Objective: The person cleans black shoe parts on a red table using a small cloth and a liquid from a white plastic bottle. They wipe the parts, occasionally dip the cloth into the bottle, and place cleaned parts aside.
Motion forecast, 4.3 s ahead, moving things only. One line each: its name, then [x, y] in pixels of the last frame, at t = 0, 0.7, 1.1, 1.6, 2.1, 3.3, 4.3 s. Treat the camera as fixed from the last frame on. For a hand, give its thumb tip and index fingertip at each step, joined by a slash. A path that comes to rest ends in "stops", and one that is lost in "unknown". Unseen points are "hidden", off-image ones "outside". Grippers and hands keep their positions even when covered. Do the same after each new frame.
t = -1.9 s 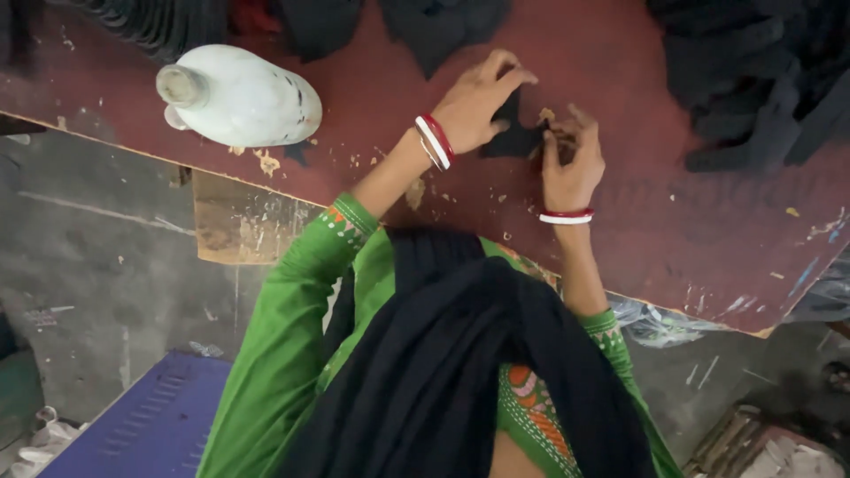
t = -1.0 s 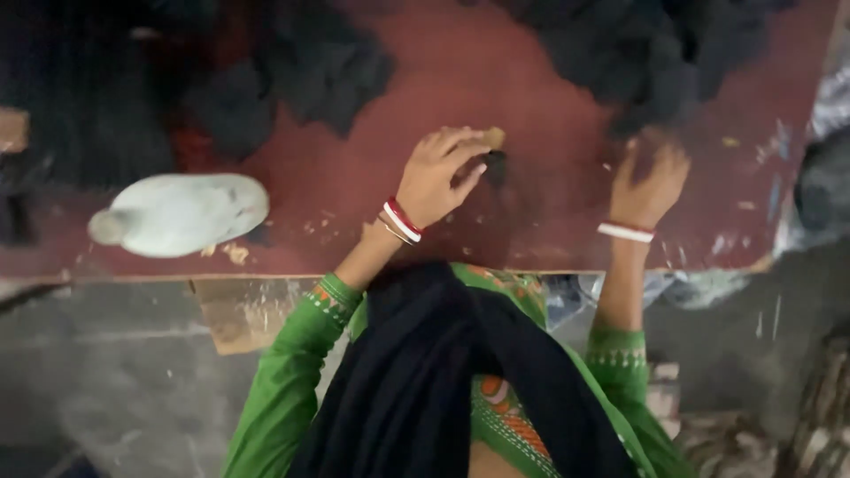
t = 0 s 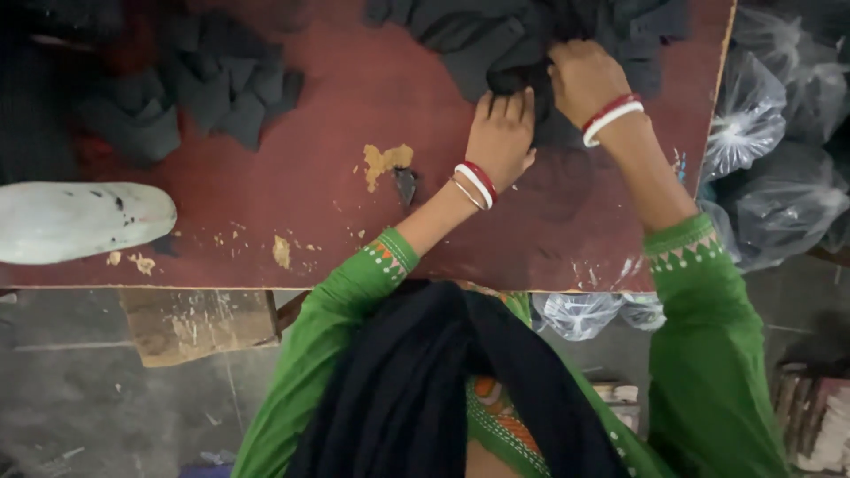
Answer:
stack of black shoe parts: [547, 106] [551, 153] [546, 164] [538, 175] [452, 129] [396, 119] [407, 119]
small bunch of black shoe parts: hidden hidden hidden hidden [517, 51] [528, 67] hidden
left hand: [531, 150]/[527, 85] [513, 172]/[532, 131] [515, 176]/[529, 142] [511, 178]/[527, 149] [456, 112]/[447, 70] [422, 119]/[417, 119] [431, 152]/[398, 80]
right hand: [555, 71]/[555, 63] [544, 177]/[553, 135] [537, 187]/[561, 155] [539, 193]/[547, 158] [460, 155]/[463, 133] [543, 52]/[572, 68] [428, 137]/[430, 117]

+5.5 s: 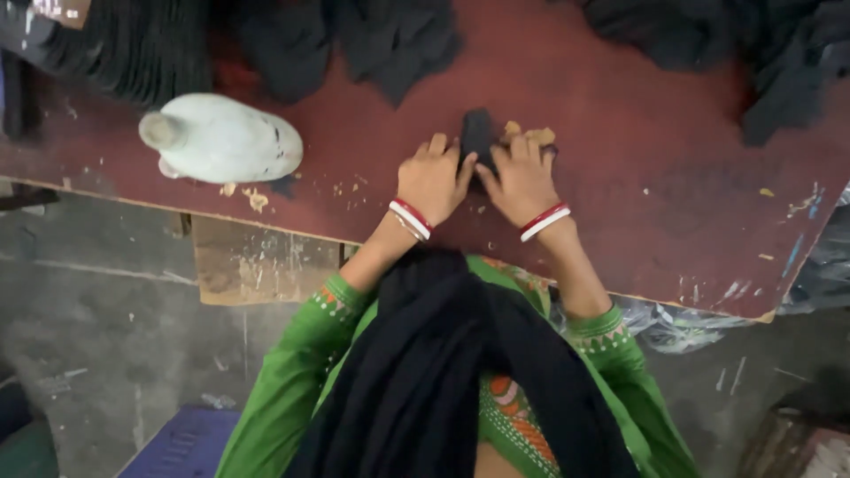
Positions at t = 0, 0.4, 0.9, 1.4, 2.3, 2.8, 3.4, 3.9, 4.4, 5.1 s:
white plastic bottle: [223, 138] [223, 138] [272, 134] [304, 152] [316, 150] [317, 144] [210, 140] [245, 157] [307, 204] [289, 175]
small dark cloth: hidden [520, 174] [154, 218] [115, 210] [179, 207] [215, 194] [216, 202] [217, 208] [185, 252] [109, 233]
stack of black shoe parts: [475, 143] [437, 160] stops
left hand: [471, 160]/[452, 140] [317, 176]/[229, 192] [315, 139]/[208, 130] [345, 167]/[255, 137] [344, 163]/[260, 128] [339, 157]/[255, 120] [181, 142]/[182, 124] [238, 152]/[200, 131] [342, 236]/[288, 161] [334, 207]/[263, 147]
right hand: [482, 170]/[496, 145] [545, 196]/[534, 172] [310, 155]/[306, 128] [298, 166]/[297, 153] [334, 159]/[329, 152] [344, 169]/[337, 145] [380, 195]/[361, 160] [351, 195]/[335, 170] [374, 177]/[337, 181] [292, 159]/[263, 146]

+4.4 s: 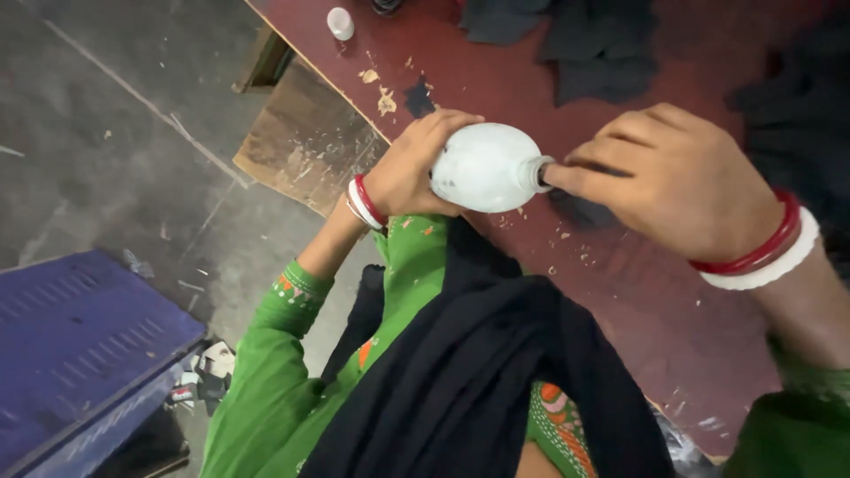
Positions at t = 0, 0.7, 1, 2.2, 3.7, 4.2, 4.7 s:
white plastic bottle: [487, 167] [475, 129] [470, 117] [510, 81] stops
small dark cloth: [545, 174] [527, 119] [517, 116] [626, 230] [660, 271] [679, 275] [652, 255]
stack of black shoe parts: [582, 210] [582, 210] [582, 210] [629, 200] [628, 217] [651, 213] [640, 230]
left hand: [464, 209]/[478, 116] [463, 177]/[456, 87] [462, 163]/[445, 73] [595, 223]/[643, 188] [586, 236]/[648, 185] [631, 168]/[701, 72] [601, 242]/[674, 206]
right hand: [594, 187]/[557, 169] [542, 127]/[530, 100] [532, 121]/[528, 103] [622, 223]/[632, 215] [659, 252]/[662, 258] [675, 265]/[682, 268] [650, 243]/[653, 243]

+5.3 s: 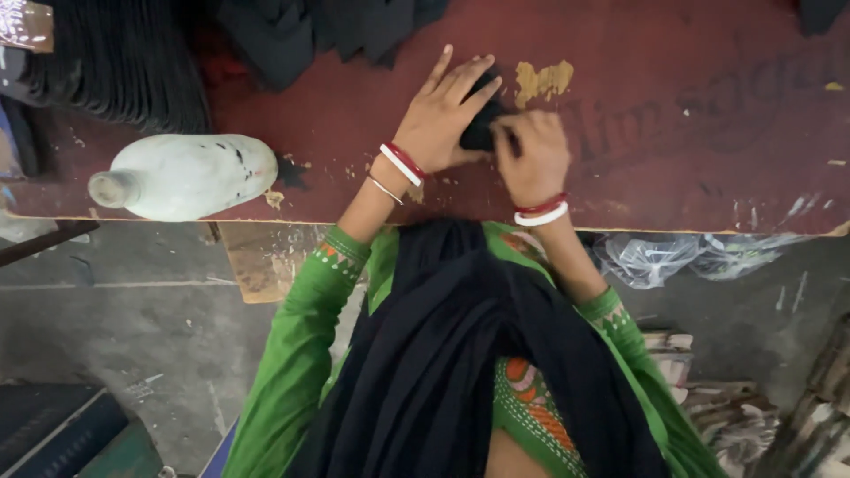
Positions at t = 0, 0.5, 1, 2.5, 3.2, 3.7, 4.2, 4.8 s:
small dark cloth: [509, 134] [577, 120] [543, 125] [487, 131] [515, 140] [582, 131] [552, 120] [577, 113]
black shoe part: hidden hidden hidden hidden hidden [493, 128] [456, 92] [407, 45]
left hand: [484, 154]/[500, 79] [489, 148]/[498, 48] unknown
right hand: [500, 131]/[502, 128] [573, 121]/[581, 123] [539, 121]/[547, 122] [487, 126]/[491, 122] [507, 134]/[515, 133] [574, 132]/[582, 134] [545, 128]/[553, 127] [572, 118]/[580, 118]

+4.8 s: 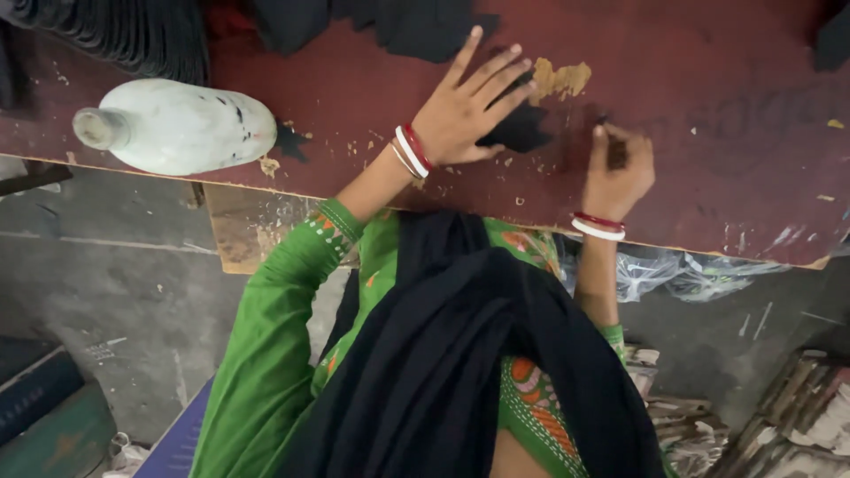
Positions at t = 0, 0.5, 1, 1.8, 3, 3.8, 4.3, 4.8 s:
small dark cloth: [604, 125] [544, 135] [609, 125] [599, 128] [517, 135] [556, 124] [590, 108] [613, 134]
stack of black shoe parts: [513, 122] [494, 109] [515, 122] [504, 115] [490, 121] hidden hidden hidden
black shoe part: [513, 122] [459, 44] [444, 39] hidden hidden hidden hidden hidden
black shoe part: hidden hidden hidden hidden hidden [488, 111] [489, 125] [477, 16]
left hand: [501, 150]/[530, 81] [465, 67]/[460, 15] [507, 125]/[526, 79] [489, 152]/[513, 80] [487, 148]/[507, 43] unknown
right hand: [598, 129]/[607, 130] [534, 125]/[542, 125] [601, 125]/[608, 128] [591, 132]/[599, 133] [511, 126]/[517, 123] [550, 126]/[558, 126] [586, 113]/[593, 115] [682, 92]/[696, 88]

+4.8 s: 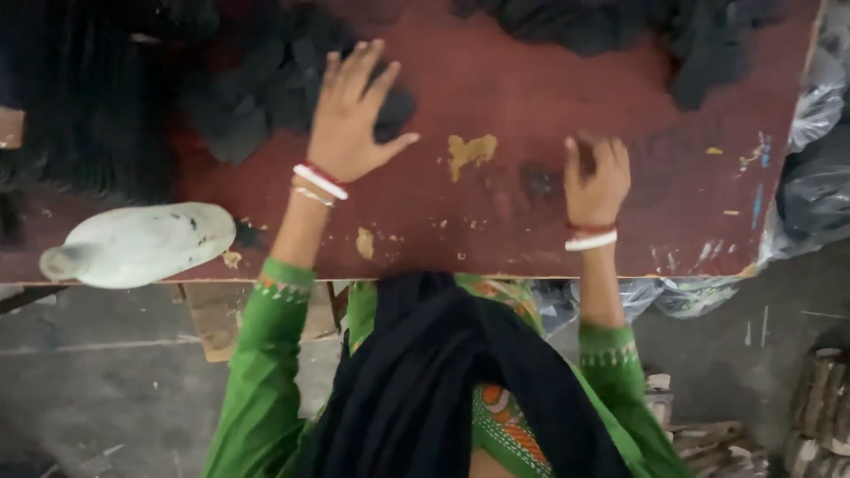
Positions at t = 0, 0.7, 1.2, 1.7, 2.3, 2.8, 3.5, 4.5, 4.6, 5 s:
stack of black shoe parts: hidden [572, 1] [566, 14] [562, 42] [558, 70] [556, 89] [533, 95] [478, 130] [476, 140] [460, 154]
left hand: [412, 136]/[392, 64] [543, 43]/outside [535, 50]/outside [532, 77]/[533, 7] [521, 96]/[536, 25] [520, 110]/[535, 48] [501, 117]/[523, 51] [451, 160]/[458, 102] [440, 165]/[449, 89] [467, 142]/[458, 128]
right hand: [571, 139]/[581, 134] outside outside outside [600, 24]/[605, 12] [595, 44]/[600, 47] [552, 112]/[570, 75] [462, 160]/[482, 97] [467, 161]/[493, 105] [451, 178]/[484, 153]

